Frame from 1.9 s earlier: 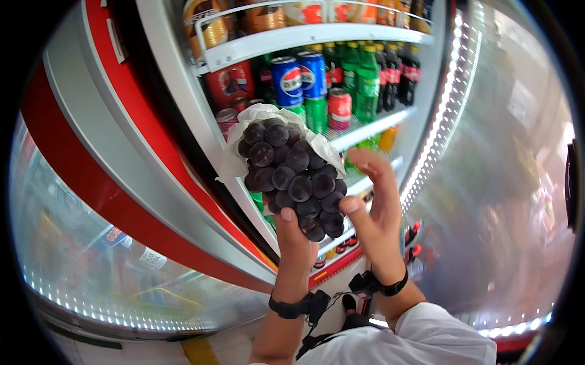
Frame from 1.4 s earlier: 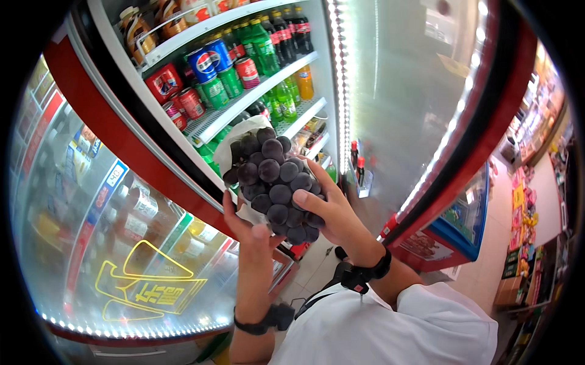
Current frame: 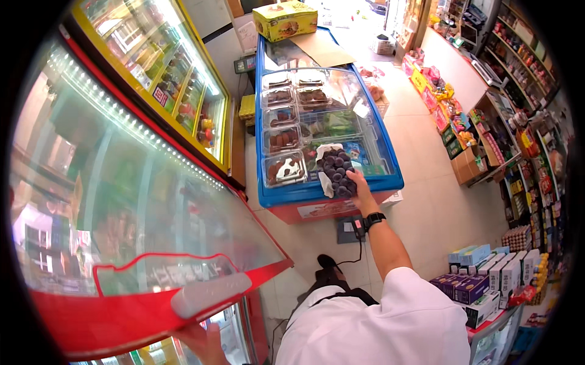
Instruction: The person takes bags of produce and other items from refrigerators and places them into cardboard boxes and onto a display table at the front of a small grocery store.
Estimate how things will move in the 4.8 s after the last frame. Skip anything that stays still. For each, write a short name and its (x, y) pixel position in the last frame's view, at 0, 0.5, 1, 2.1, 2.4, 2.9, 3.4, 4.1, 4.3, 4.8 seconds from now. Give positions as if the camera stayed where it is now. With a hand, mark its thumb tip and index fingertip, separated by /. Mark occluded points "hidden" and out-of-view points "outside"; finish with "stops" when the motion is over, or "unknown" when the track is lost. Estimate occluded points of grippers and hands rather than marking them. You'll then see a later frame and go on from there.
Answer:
bunch of dark grapes in white paper: (336, 171) (325, 152) (329, 155) hidden hidden hidden hidden hidden hidden hidden
red-framed glass refrigerator door: (137, 210) (161, 191) (155, 195) (243, 136) stops
small clear bag of peaches: hidden hidden hidden (154, 289) (154, 289) (151, 283) (175, 286) (254, 284) (251, 284) (246, 297)
left hand: (214, 322)/(160, 308) (223, 300)/(163, 294) (235, 303)/(187, 283) (176, 325)/(173, 317) (214, 333)/(215, 328) (232, 335)/(232, 330) (200, 303)/(207, 294) (259, 288)/(259, 287) (254, 292)/(253, 291) (244, 303)/(242, 303)
right hand: (350, 171)/(345, 166) (332, 155)/(339, 148) (346, 168)/(347, 168) (162, 282)/(163, 270) (159, 274)/(155, 266) (149, 257)/(149, 256) (187, 288)/(187, 287) (224, 273)/(222, 271) (168, 223)/(165, 219) (156, 187)/(159, 176)

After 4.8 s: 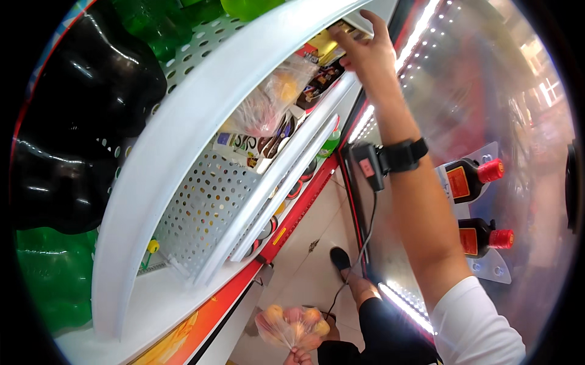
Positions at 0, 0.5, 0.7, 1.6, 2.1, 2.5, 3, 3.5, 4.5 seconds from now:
red-framed glass refrigerator door: (484, 173) (484, 173) (484, 173) (484, 173) (484, 173) (484, 173) (484, 173) (484, 173) (535, 240)
small clear bag of peaches: (292, 327) (296, 323) (298, 327) (293, 331) (291, 350) outside outside outside outside
whitish plastic bag of peaches: (270, 99) (270, 99) (270, 99) (257, 109) (276, 178) (328, 351) outside outside outside
yellow paper tub of chocolate bars: (336, 36) (329, 147) (190, 202) (183, 222) (183, 222) (183, 222) (183, 222) (183, 222) hidden
left hand: (297, 350)/(296, 352) (299, 349)/(299, 351) (302, 352)/(303, 354) (295, 359)/(295, 362) outside outside outside outside unknown
right hand: (337, 35)/(357, 26) (344, 188)/(358, 163) (228, 251)/(229, 235) (261, 47)/(266, 38) (335, 116)/(314, 115) (352, 353)/(343, 351) outside outside outside

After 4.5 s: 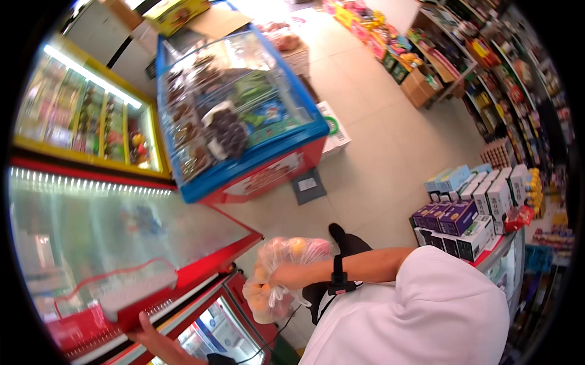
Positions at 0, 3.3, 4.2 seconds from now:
red-framed glass refrigerator door: (119, 242) (161, 205) (91, 171)
small clear bag of peaches: (267, 298) (322, 123) hidden
whitish plastic bag of peaches: (297, 255) (312, 102) hidden
right hand: (284, 289)/(278, 289) (344, 141)/(343, 140) (248, 297)/(248, 295)

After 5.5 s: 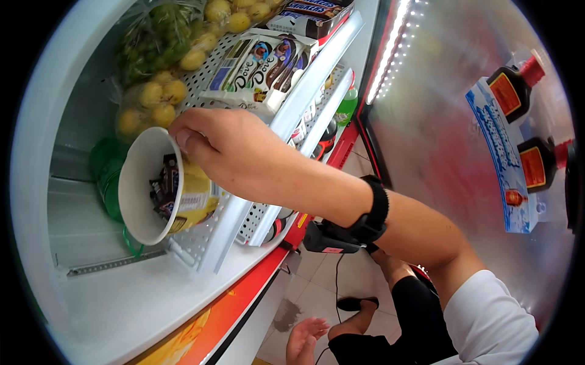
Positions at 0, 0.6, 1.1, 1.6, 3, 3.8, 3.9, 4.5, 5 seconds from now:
plastic bag of green grapes: (155, 41) hidden hidden hidden outside hidden hidden hidden hidden
left hand: (309, 337)/(313, 320) (306, 361)/(308, 341) outside/(321, 345) outside/(340, 364) unknown
right hand: (191, 135)/(186, 130) (197, 40)/(204, 34) (193, 6)/(192, 10) outside unknown

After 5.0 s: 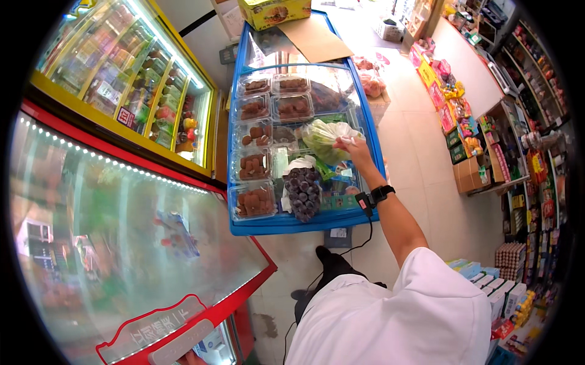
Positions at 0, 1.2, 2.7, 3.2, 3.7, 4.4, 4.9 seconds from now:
red-framed glass refrigerator door: hidden (167, 178) (188, 224) stops
clear bag of yellow fruit: hidden hidden (135, 261) (152, 260) (198, 291) (202, 298) (198, 299)
right hand: (343, 140)/(338, 139) (193, 360)/(197, 359) (117, 252)/(117, 252) (150, 278)/(149, 276) (136, 260)/(136, 259) (120, 243)/(118, 239) (122, 238)/(120, 235)

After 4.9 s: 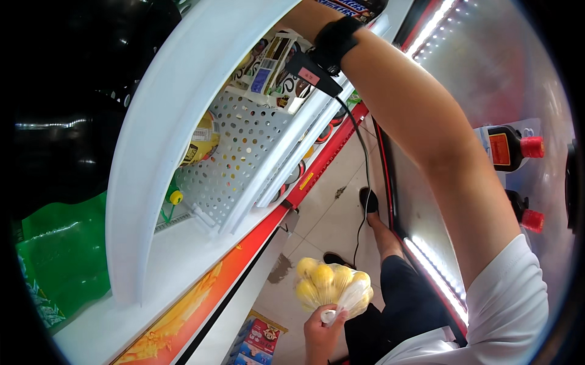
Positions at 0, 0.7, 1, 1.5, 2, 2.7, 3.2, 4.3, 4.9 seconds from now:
clear bag of yellow fruit: (333, 286) (338, 292) (331, 300) (299, 281) (345, 281) (347, 305) (344, 306) outside outside
clear bag of yellow fruit: (249, 58) (247, 59) (280, 139) (345, 242) (301, 251) (317, 268) (321, 269) (297, 359) outside
left hand: (339, 312)/(338, 308) (336, 316)/(342, 321) (327, 324)/(332, 328) (327, 311)/(305, 288) (312, 303)/(302, 294) (317, 322)/(316, 313) (321, 322)/(321, 316) outside outside
right hand: outside outside (345, 10)/(307, 31) (344, 317)/(342, 309) (275, 147)/(277, 143) outside outside (375, 360)/(369, 356) outside

